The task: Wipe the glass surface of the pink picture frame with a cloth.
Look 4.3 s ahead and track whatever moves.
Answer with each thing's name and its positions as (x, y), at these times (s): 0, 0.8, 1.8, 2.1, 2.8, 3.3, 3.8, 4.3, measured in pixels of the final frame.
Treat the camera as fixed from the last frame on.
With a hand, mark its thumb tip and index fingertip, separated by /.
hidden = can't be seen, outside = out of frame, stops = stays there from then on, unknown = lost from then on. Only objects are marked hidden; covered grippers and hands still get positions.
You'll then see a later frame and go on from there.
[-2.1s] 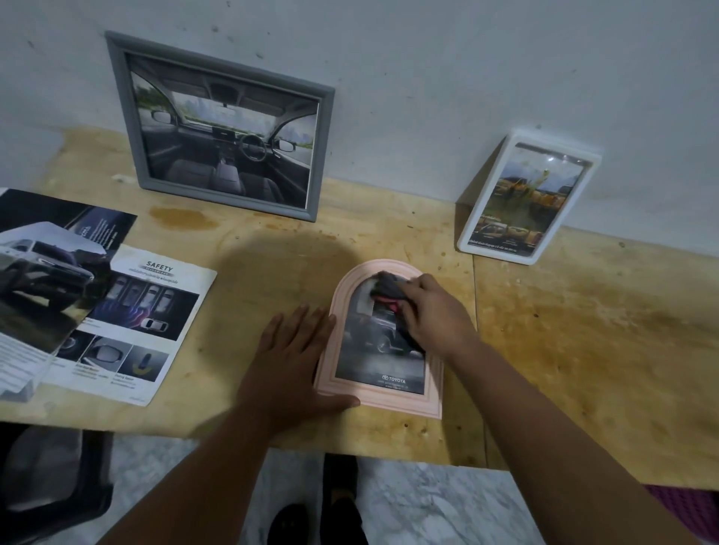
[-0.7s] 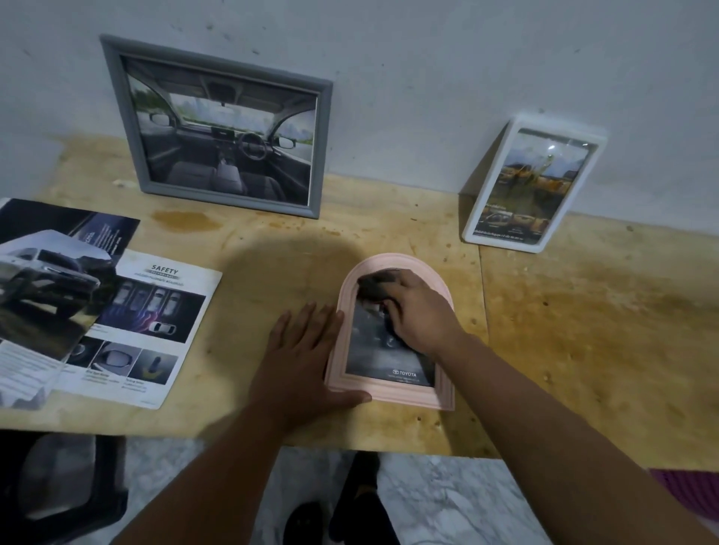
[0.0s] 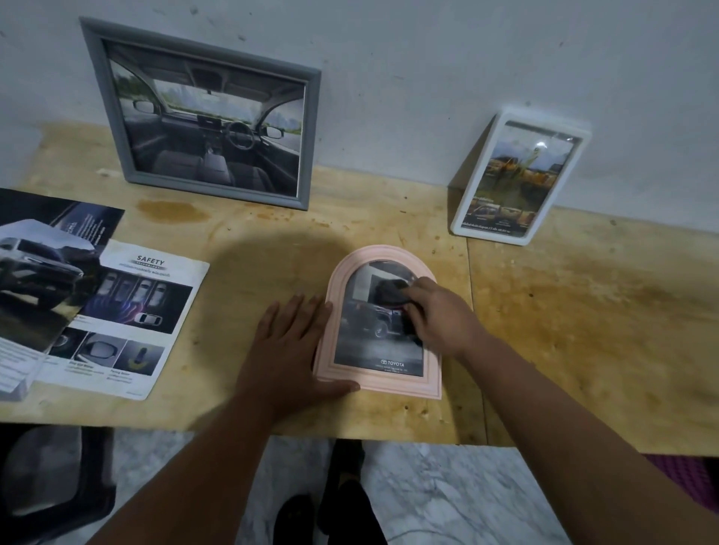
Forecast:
dark grey and red cloth: (392, 296) (399, 322) (402, 333) (359, 355) (357, 325) (383, 278) (402, 324) (337, 348)
right hand: (409, 306)/(397, 296) (418, 338)/(407, 326) (419, 359)/(419, 338) (374, 373)/(367, 359) (374, 341)/(368, 324) (397, 287)/(394, 272) (415, 323)/(400, 323) (344, 359)/(336, 357)

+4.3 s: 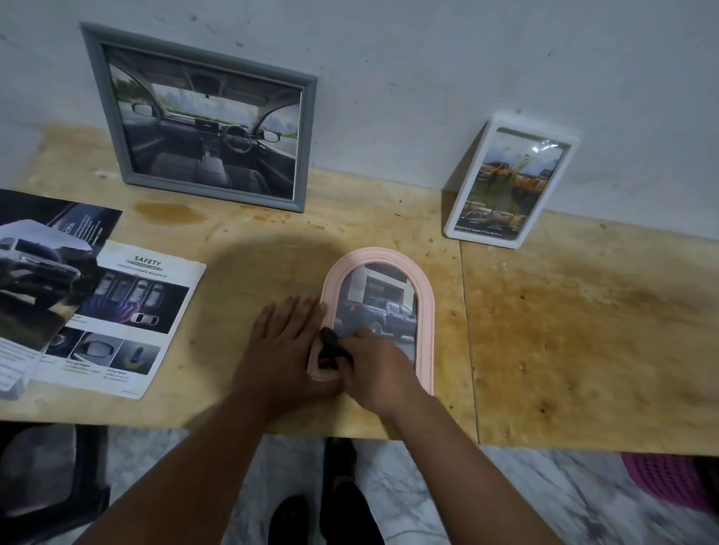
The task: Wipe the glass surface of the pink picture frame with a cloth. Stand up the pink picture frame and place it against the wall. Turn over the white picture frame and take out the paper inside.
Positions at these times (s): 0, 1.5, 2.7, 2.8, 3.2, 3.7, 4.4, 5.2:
pink arched picture frame: (374, 321) (385, 318) (396, 181) (400, 164) (396, 159) stops
dark grey and red cloth: (333, 348) (498, 333) (509, 349) stops
white picture frame: (510, 182) (510, 182) (510, 182) (510, 182) (510, 182) (513, 184) (508, 253) (366, 326)
Double Cab truck picture paper: (510, 184) (510, 184) (510, 184) (510, 184) (510, 184) (513, 185) (508, 253) hidden
left hand: (344, 374)/(320, 308) (367, 369)/(325, 296) (363, 176)/(352, 177) (369, 161)/(356, 160) (375, 160)/(344, 150) (505, 208)/(476, 181) (479, 225)/(488, 228) (354, 369)/(368, 347)
right hand: (339, 359)/(331, 357) (485, 363)/(500, 328) (436, 199)/(443, 186) (442, 182)/(449, 170) (441, 190)/(453, 166) (563, 206)/(561, 200) (572, 244)/(561, 235) (430, 312)/(421, 294)

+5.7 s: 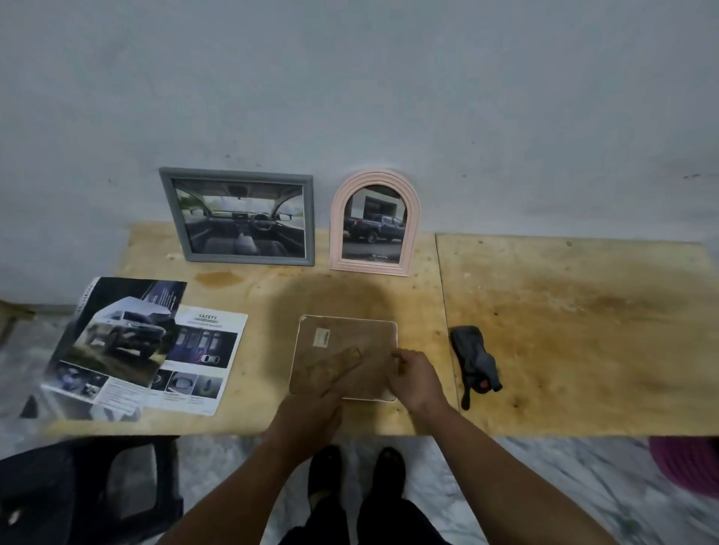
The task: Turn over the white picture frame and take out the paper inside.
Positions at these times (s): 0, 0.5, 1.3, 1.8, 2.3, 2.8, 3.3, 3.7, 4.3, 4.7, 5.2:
brown back panel with stand: (346, 358) (350, 359) (351, 355) (352, 356) (350, 357) (349, 355) (350, 351) (350, 350) (362, 352) (427, 327) (477, 314)
left hand: (339, 413)/(347, 394) (314, 400)/(298, 339) (314, 383)/(295, 335) (311, 376)/(296, 334) (318, 391)/(293, 331) (320, 388)/(293, 329) (324, 383)/(292, 327) (325, 385)/(293, 328) (324, 385)/(292, 328) (326, 385)/(295, 327) (336, 379)/(297, 328)
right hand: (390, 371)/(391, 357) (368, 357)/(392, 328) (375, 353)/(388, 316) (374, 352)/(387, 318) (363, 345)/(391, 317) (366, 335)/(392, 318) (378, 334)/(392, 332) (387, 340)/(392, 354) (408, 351)/(406, 348) (480, 321)/(477, 315) (534, 304)/(544, 300)

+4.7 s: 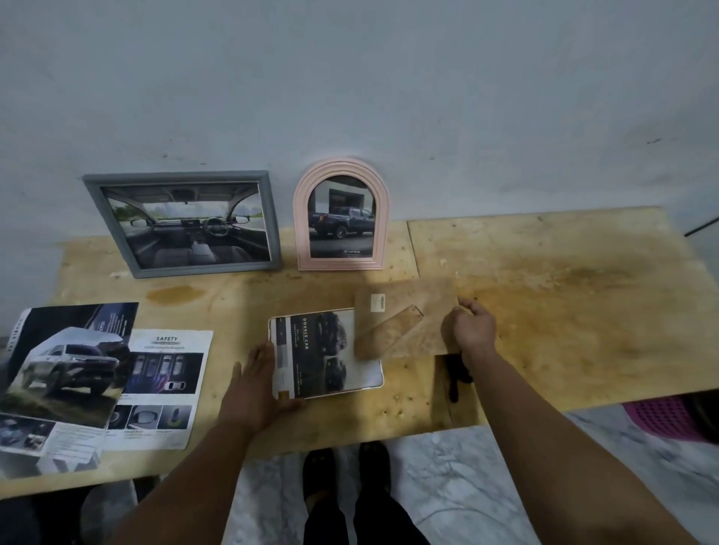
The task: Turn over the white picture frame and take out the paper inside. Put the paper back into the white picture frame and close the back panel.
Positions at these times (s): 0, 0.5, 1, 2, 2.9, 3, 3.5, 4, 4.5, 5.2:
brown back panel with stand: (407, 319) (456, 301) (455, 295) stops
Double Cab truck picture paper: (326, 354) (326, 354) (328, 353) (293, 310) (56, 389) (48, 398) (46, 398) (48, 396) (54, 395) (54, 395)
white Safety brochure page: (156, 389) (156, 389) (156, 389) (156, 389) (156, 389) (156, 389) (153, 399) (161, 393) (239, 335) (329, 352)
left hand: (307, 398)/(266, 339) (317, 390)/(269, 340) (320, 394)/(268, 343) (246, 359)/(242, 349) (8, 446)/outside outside (78, 442)/(58, 422) (96, 438)/(78, 410) (156, 354)/(163, 367) (282, 359)/(279, 338)
right hand: (460, 310)/(456, 303) (512, 287)/(521, 281) (355, 345)/(368, 308) (331, 297)/(331, 265) (65, 354)/(73, 315) (59, 367)/(71, 322) (141, 379)/(159, 319) (175, 376)/(182, 344) (255, 322)/(268, 307) (378, 357)/(376, 341)

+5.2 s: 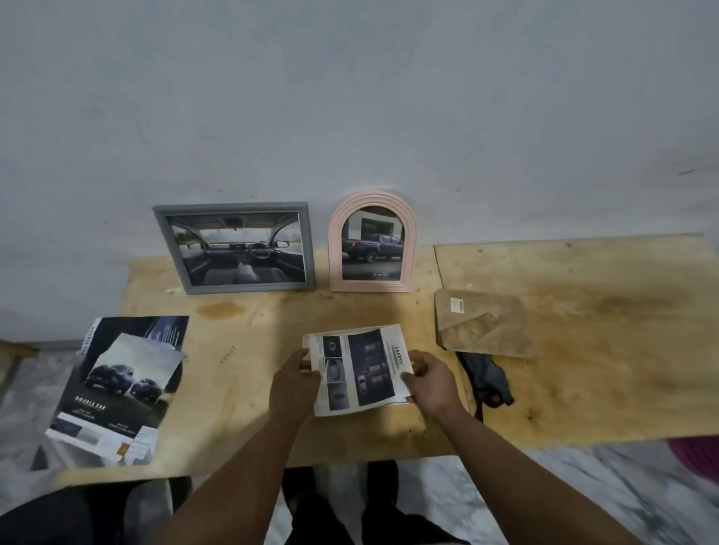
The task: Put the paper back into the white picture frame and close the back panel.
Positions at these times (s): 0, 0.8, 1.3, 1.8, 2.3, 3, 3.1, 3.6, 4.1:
brown back panel with stand: (484, 324) (484, 324) (481, 323) (479, 323) (469, 313) (365, 362) (356, 364) (354, 371) (357, 371)
left hand: (315, 374)/(313, 353) (324, 406)/(310, 365) (333, 414)/(301, 365) (334, 409)/(300, 365) (336, 407)/(300, 365) (335, 411)/(301, 365) (334, 414)/(301, 365) (329, 415)/(301, 365) (344, 390)/(316, 340)
right hand: (406, 376)/(404, 360) (397, 381)/(401, 356) (495, 322)/(515, 315) (485, 324)/(530, 328) (487, 313)/(517, 297) (378, 355)/(414, 329) (374, 366)/(407, 334) (373, 378)/(404, 347) (370, 374)/(377, 335)

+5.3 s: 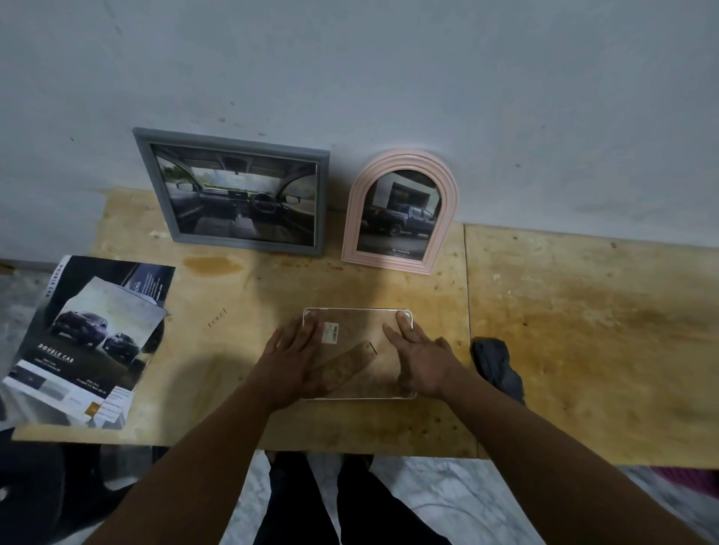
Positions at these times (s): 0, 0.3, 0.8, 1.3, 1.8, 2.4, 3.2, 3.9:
white picture frame: (358, 353) (357, 353) (359, 354) (358, 355) (358, 355) (360, 358) (370, 364) (381, 354)
brown back panel with stand: (358, 353) (357, 353) (359, 354) (358, 355) (358, 355) (360, 358) (370, 364) hidden
left hand: (332, 386)/(319, 322) (329, 384)/(318, 325) (331, 383)/(323, 324) (323, 428)/(308, 376) (338, 367)/(328, 331) (345, 372)/(322, 338) (320, 429)/(336, 381) (340, 365)/(346, 369)
right hand: (403, 387)/(388, 323) (404, 382)/(387, 323) (401, 382)/(390, 326) (376, 408)/(398, 357) (366, 351)/(384, 316) (400, 349)/(420, 334) (423, 361)/(419, 368) (501, 366)/(515, 364)

